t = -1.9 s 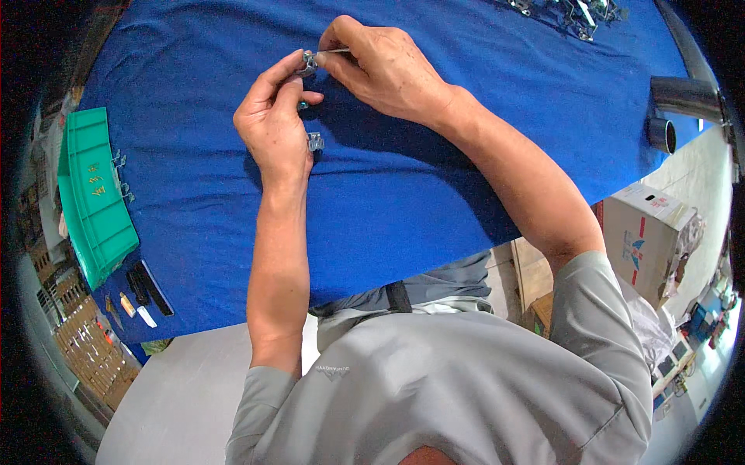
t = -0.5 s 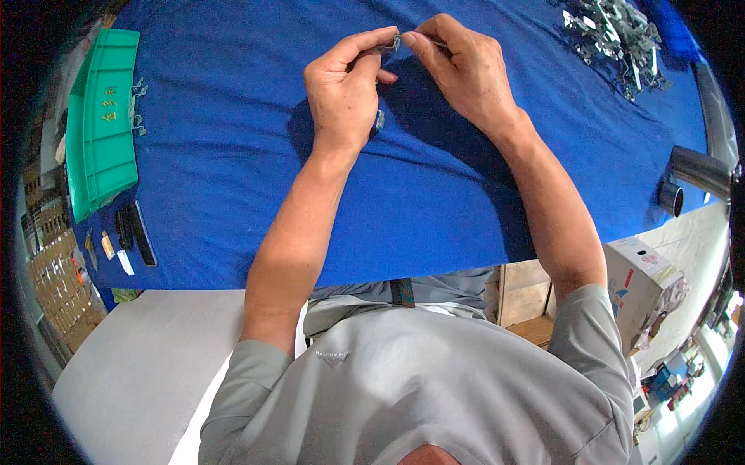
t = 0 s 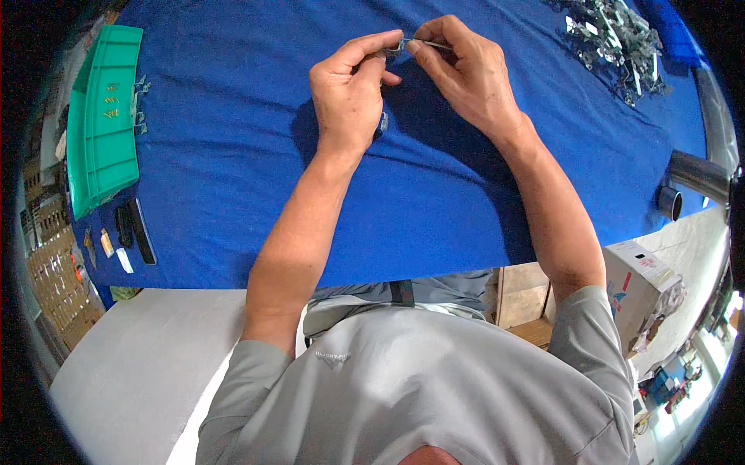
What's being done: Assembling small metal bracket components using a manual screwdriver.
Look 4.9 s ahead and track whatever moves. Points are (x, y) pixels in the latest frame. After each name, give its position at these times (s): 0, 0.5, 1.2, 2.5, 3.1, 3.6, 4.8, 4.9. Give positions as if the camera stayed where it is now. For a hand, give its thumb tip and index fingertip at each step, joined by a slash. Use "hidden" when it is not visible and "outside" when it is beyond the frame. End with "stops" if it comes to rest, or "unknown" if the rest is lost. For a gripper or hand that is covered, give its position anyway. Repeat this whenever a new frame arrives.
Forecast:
small metal bracket: (380, 84) (381, 83) (379, 67) (379, 80) stops
left hand: (382, 51)/(399, 33) (385, 54)/(399, 33) (356, 28)/(378, 13) (397, 44)/(394, 26) (400, 46)/(395, 29) (404, 47)/(401, 31) stops

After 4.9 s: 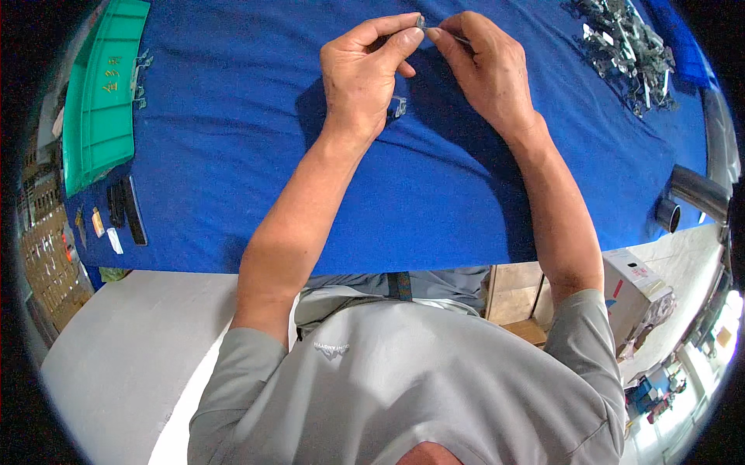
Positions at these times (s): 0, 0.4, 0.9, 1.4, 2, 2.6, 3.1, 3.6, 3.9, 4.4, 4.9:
left hand: (421, 34)/(419, 18) (418, 34)/(416, 18) (410, 34)/(409, 17) (403, 32)/(401, 18) (409, 35)/(407, 19) (415, 38)/(414, 21) (413, 39)/(412, 21) (417, 37)/(415, 21) (416, 37)/(416, 19) (403, 41)/(416, 20) (402, 42)/(415, 20)
right hand: (432, 36)/(443, 29) (433, 34)/(444, 27) (433, 35)/(446, 31) (433, 34)/(443, 29) (433, 33)/(442, 28) (429, 33)/(444, 32) (430, 34)/(447, 38) (434, 32)/(453, 40) (437, 30)/(449, 33) (430, 35)/(444, 29) (431, 28)/(443, 30)

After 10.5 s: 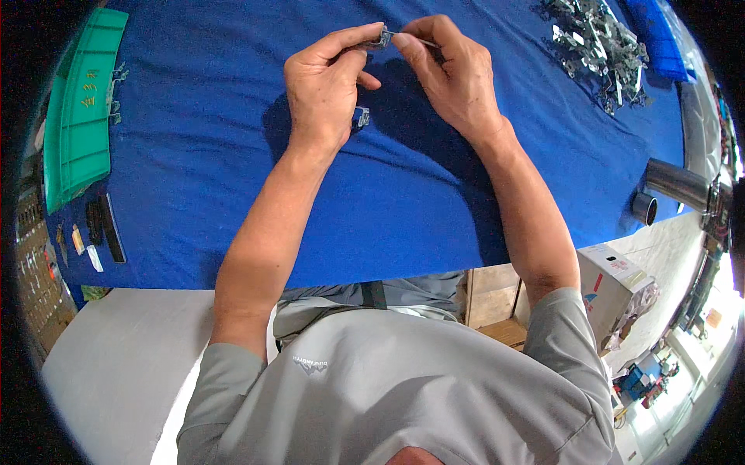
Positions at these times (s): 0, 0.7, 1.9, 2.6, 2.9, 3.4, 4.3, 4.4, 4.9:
right hand: (395, 44)/(407, 35) (401, 38)/(415, 31) (398, 36)/(417, 35) (398, 34)/(417, 39) (396, 37)/(415, 38) (400, 36)/(415, 38) (400, 37)/(420, 43) (401, 34)/(419, 41) (402, 37)/(418, 36)

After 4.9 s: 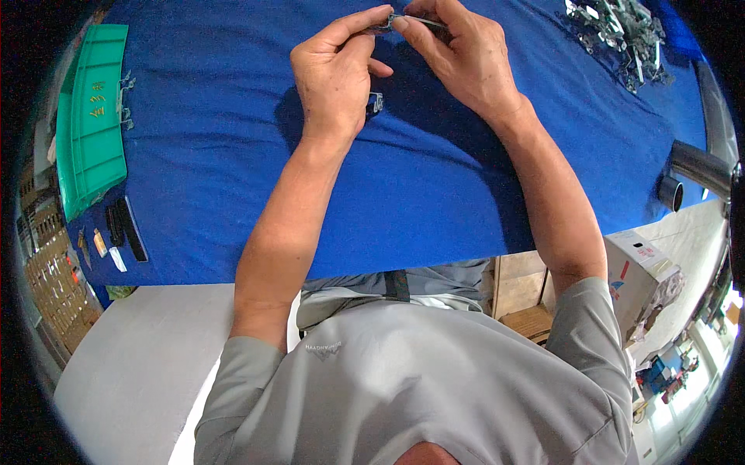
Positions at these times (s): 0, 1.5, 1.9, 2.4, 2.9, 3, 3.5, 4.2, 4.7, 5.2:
small metal bracket: (370, 60) (374, 62) (369, 62) (372, 59) (373, 60) (369, 59) (367, 58) (368, 67) (316, 5) (120, 91)
left hand: (371, 28)/(384, 6) (376, 32)/(393, 12) (373, 27)/(387, 6) (370, 27)/(386, 6) (374, 25)/(387, 6) (372, 29)/(384, 6) (375, 33)/(391, 14) (391, 43)/(377, 7) (335, 28)/(336, 13) (135, 97)/(132, 91)
right hand: (407, 17)/(424, 15) (405, 17)/(425, 20) (406, 15)/(429, 24) (407, 19)/(427, 20) (406, 17)/(428, 22) (406, 16)/(428, 21) (411, 28)/(420, 20) (408, 35)/(411, 29) (424, 12)/(424, 15) (414, 16)/(420, 15)

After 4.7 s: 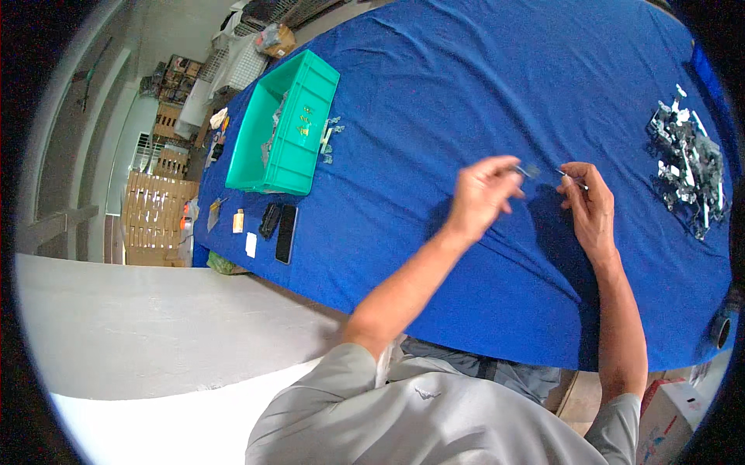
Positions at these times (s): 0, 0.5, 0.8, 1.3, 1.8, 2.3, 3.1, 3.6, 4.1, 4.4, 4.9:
thin metal screwdriver tool: (573, 179) (568, 176) (567, 177) (549, 177) hidden hidden (540, 181) (541, 181) (536, 181) (551, 182) (564, 182)
small metal bracket: (516, 171) (331, 133) (328, 127) (334, 138) stops
small metal bracket: hidden hidden hidden hidden hidden (657, 125) (624, 163) (624, 140) (604, 140) (526, 150) (511, 194)
small metal bracket: hidden hidden hidden hidden hidden hidden (633, 139) (642, 139) (621, 124) stops
left hand: (511, 172)/(512, 158) (333, 139)/(331, 132) (328, 132)/(321, 124) (376, 121)/(363, 101) (667, 175)/(685, 176) (641, 126)/(657, 121) (617, 164)/(628, 160) (632, 115)/(625, 107) (609, 122)/(611, 100) (533, 127)/(539, 98) (519, 168)/(523, 154)
right hand: (566, 177)/(566, 177) (560, 178)/(563, 177) (558, 178)/(563, 177) (547, 179)/(553, 177) (537, 185)/(541, 177) (542, 189)/(542, 182) (538, 185)/(545, 179) (538, 186)/(545, 181) (536, 187)/(544, 186) (548, 186)/(554, 183) (558, 185)/(561, 182)

